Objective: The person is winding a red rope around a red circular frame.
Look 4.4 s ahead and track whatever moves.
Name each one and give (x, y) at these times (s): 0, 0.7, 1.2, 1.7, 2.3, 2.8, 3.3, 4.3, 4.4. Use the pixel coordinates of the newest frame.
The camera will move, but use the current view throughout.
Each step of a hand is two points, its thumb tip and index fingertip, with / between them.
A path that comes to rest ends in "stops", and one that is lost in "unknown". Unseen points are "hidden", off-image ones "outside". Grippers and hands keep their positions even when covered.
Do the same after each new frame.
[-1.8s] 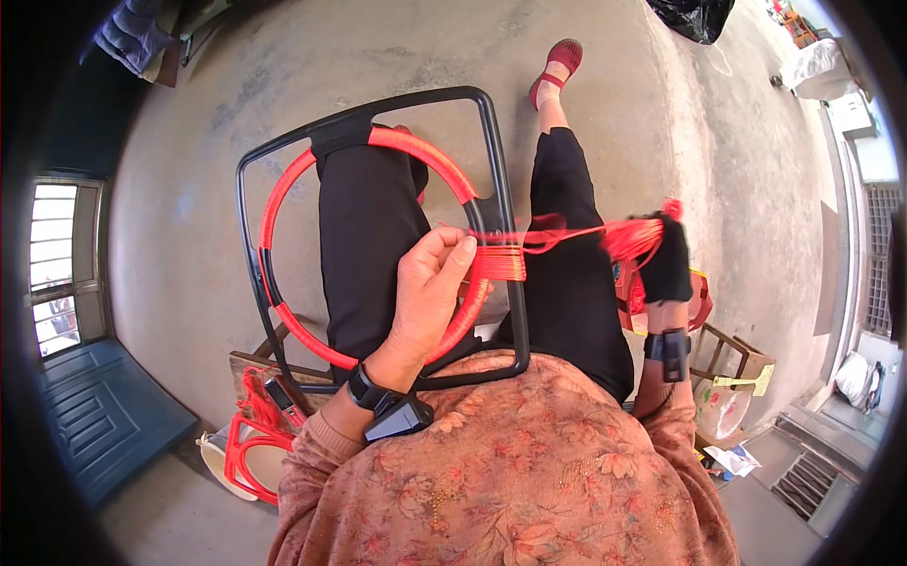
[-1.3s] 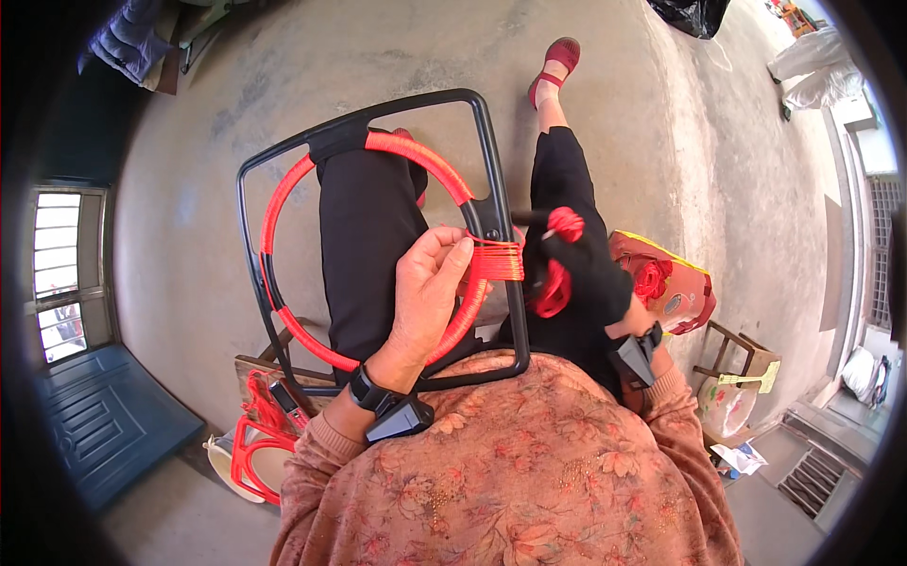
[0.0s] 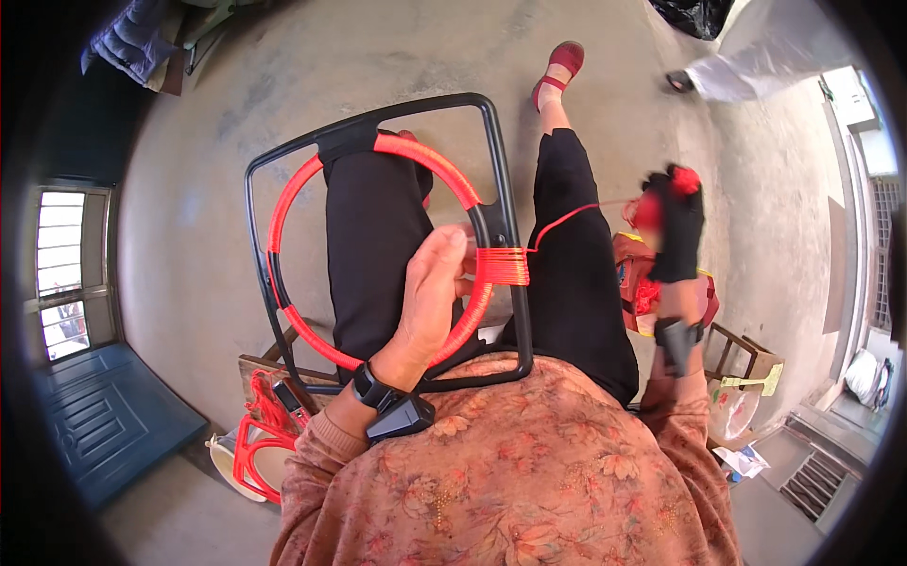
black metal frame with red ring: (381, 248) (379, 247) (379, 246) (379, 248) (379, 261) (382, 249) (379, 248) (403, 247) (404, 248)
bundle of red rope: (663, 198) (519, 219) (598, 261) (576, 295) (723, 272) (547, 315) (463, 253) (582, 253) (586, 254)
left hand: (450, 234)/(475, 232) (464, 237)/(475, 224) (473, 247)/(476, 233) (478, 249)/(476, 245) (477, 251)/(483, 263) (479, 255)/(485, 249) (474, 249)/(475, 233) (516, 270)/(509, 239) (516, 268)/(508, 236)
right hand: (655, 189)/(658, 172) (595, 252)/(578, 238) (590, 261)/(586, 249) (563, 291)/(564, 292) (746, 264)/(739, 263) (531, 302)/(519, 261) (502, 223)/(499, 188) (568, 244)/(533, 175) (577, 243)/(546, 170)

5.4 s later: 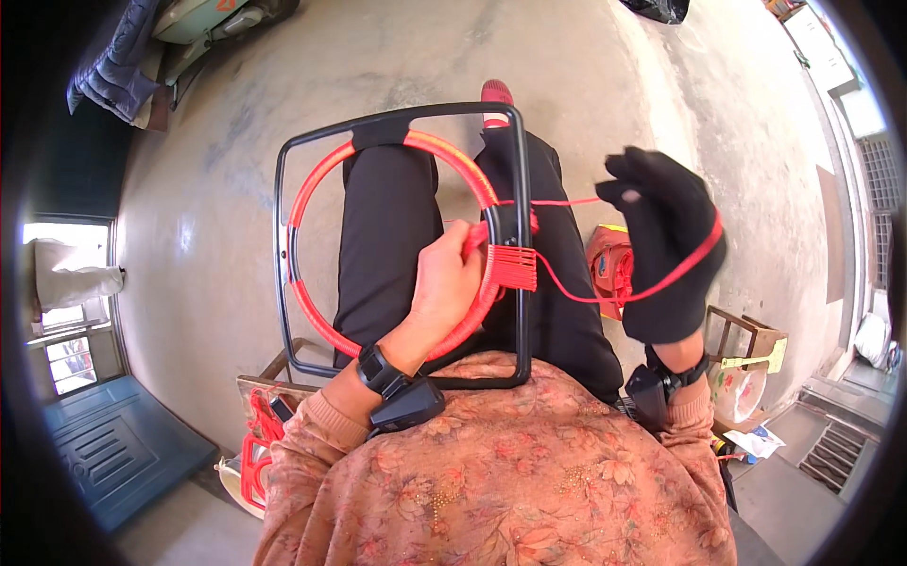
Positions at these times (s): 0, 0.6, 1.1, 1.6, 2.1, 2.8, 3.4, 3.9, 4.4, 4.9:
black metal frame with red ring: (397, 248) (371, 249) (367, 244) (371, 252) (371, 250) (364, 252) stops
bundle of red rope: (482, 233) (535, 204) (660, 247) (565, 258) (554, 244) (529, 260) (539, 190) (419, 200) (679, 227) (550, 244)
left hand: (481, 243)/(478, 238) (447, 242)/(429, 215) (456, 239)/(462, 260) (454, 240)/(471, 243) (462, 248)/(466, 262) (458, 255)/(462, 268) (414, 226)/(443, 222) (441, 243)/(447, 231) (442, 239)/(448, 224) (450, 248)/(448, 245)
right hand: (629, 195)/(631, 154) (537, 197)/(530, 185) (672, 213)/(664, 203) (574, 227)/(559, 220) (550, 214)/(546, 239) (496, 259)/(503, 262) (547, 192)/(552, 166) (560, 302)/(534, 256) (703, 205)/(689, 190) (542, 230)/(536, 232)

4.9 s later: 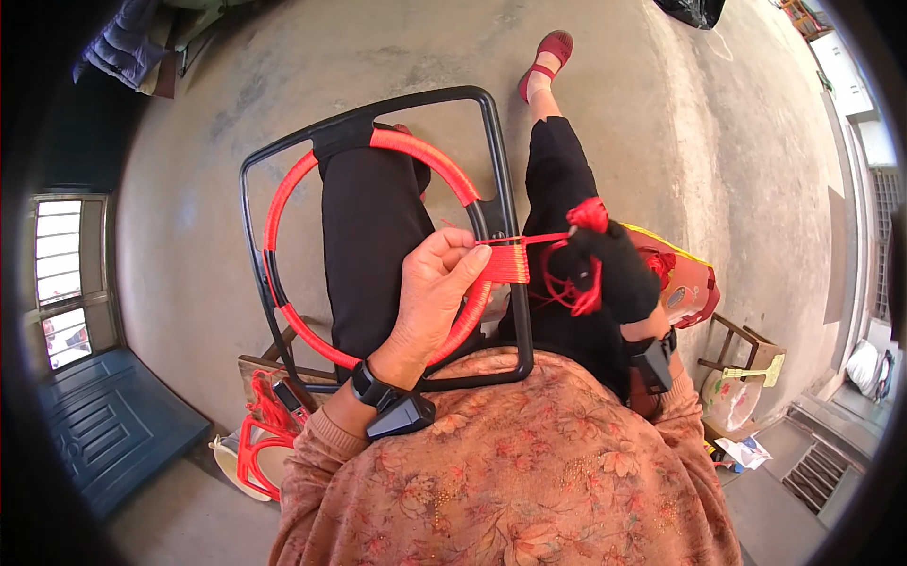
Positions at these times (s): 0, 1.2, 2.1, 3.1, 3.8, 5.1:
bundle of red rope: (582, 252) (549, 296) (623, 251) (565, 230) (456, 178) (567, 241)
left hand: (481, 248)/(478, 244) (483, 249)/(490, 246) (464, 236)/(457, 220) (467, 236)/(473, 247) (448, 224)/(454, 206) (479, 240)/(476, 232)
right hand: (576, 236)/(569, 236) (544, 308)/(526, 272) (648, 225)/(642, 220) (594, 208)/(576, 202) (526, 229)/(502, 195) (543, 241)/(539, 245)

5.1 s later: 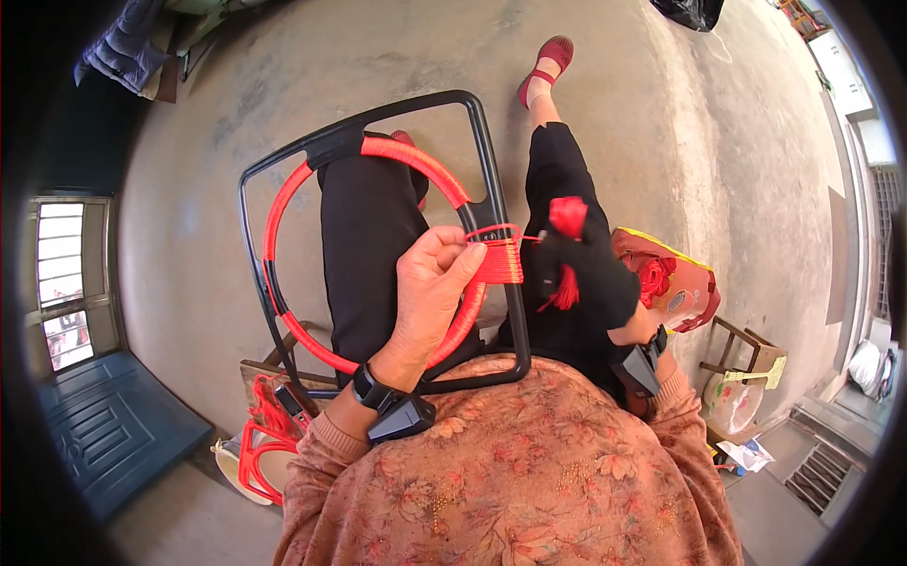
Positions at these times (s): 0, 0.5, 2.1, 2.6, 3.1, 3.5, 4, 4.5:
bundle of red rope: (565, 248) (593, 271) (573, 247) (598, 225) (645, 242) (660, 179) (451, 187) (647, 182)
left hand: (477, 248)/(474, 240) (462, 237)/(476, 242) (466, 237)/(471, 239) (467, 237)/(472, 243) (460, 241)/(468, 249) (444, 225)/(464, 217) (452, 237)/(460, 224) (457, 234)/(468, 220)
right hand: (541, 248)/(537, 252) (589, 287)/(581, 253) (576, 229)/(567, 228) (615, 193)/(598, 196) (682, 207)/(670, 206) (656, 175)/(656, 156) (533, 227)/(524, 206) (675, 181)/(667, 172)

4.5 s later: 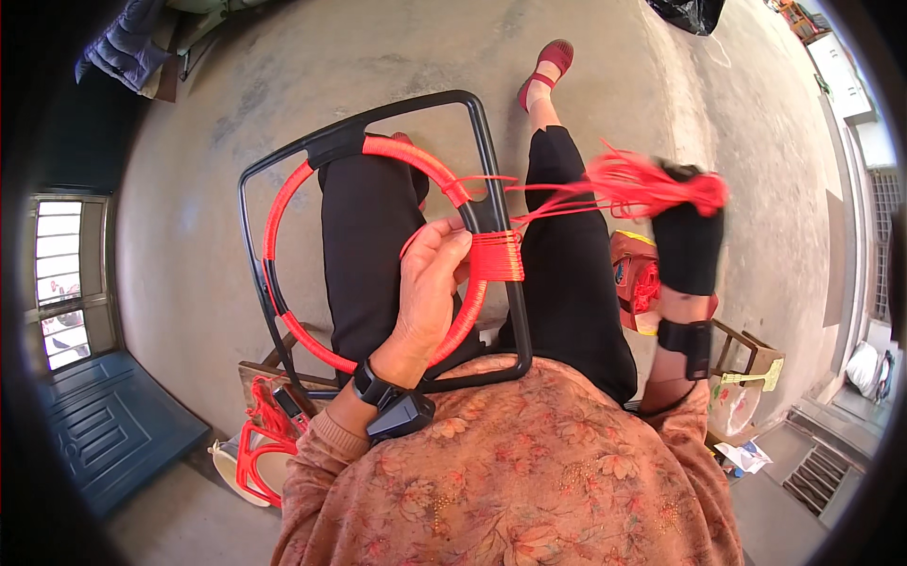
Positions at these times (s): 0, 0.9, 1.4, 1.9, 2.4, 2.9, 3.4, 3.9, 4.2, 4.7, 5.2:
bundle of red rope: (649, 187) (578, 234) (618, 252) (528, 271) (529, 223) (644, 228) (573, 237) (542, 246) (544, 257) (664, 251) (491, 201)
left hand: (461, 236)/(472, 222) (475, 241)/(471, 239) (467, 234)/(473, 234) (469, 244)/(473, 235) (457, 240)/(447, 218) (467, 232)/(475, 231) (477, 239)/(481, 238) (473, 236)/(482, 245) (481, 250)/(487, 264) (471, 231)/(495, 244) (440, 227)/(450, 201)
right hand: (676, 186)/(669, 176) (554, 246)/(553, 229) (615, 222)/(612, 204) (512, 233)/(511, 201) (560, 231)/(559, 209) (663, 196)/(655, 187) (594, 198)/(573, 195) (515, 238)/(517, 246) (517, 249)/(520, 256) (703, 221)/(682, 211) (532, 208)/(515, 178)

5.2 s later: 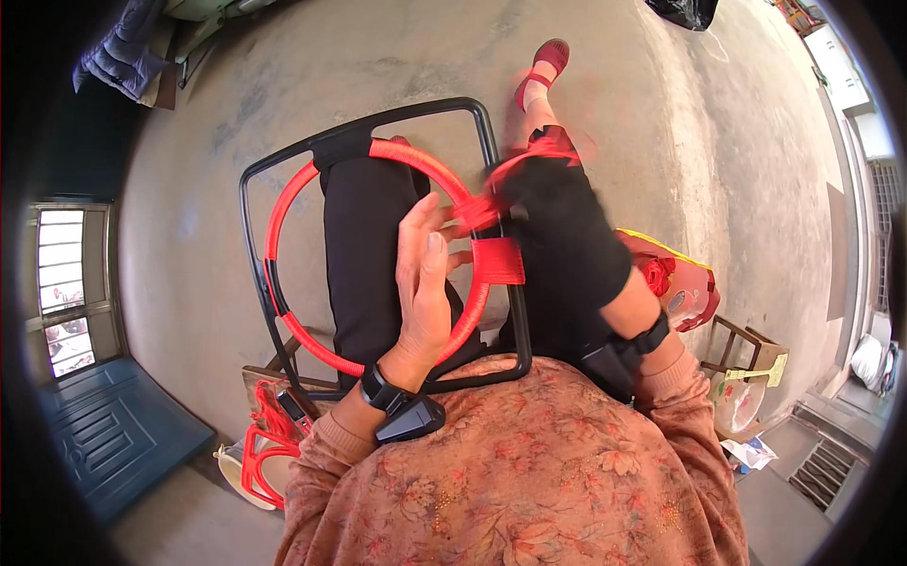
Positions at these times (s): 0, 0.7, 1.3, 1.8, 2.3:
bundle of red rope: (489, 201) (574, 203) (558, 256) (584, 287) (736, 257)
left hand: (438, 228)/(448, 202) (456, 236)/(469, 229) (470, 243)/(472, 235) (482, 244)/(481, 238) (471, 229)/(483, 240)
right hand: (529, 207)/(512, 178) (599, 201)/(602, 183) (560, 237)/(552, 227) (584, 274)/(579, 278) (772, 241)/(758, 232)

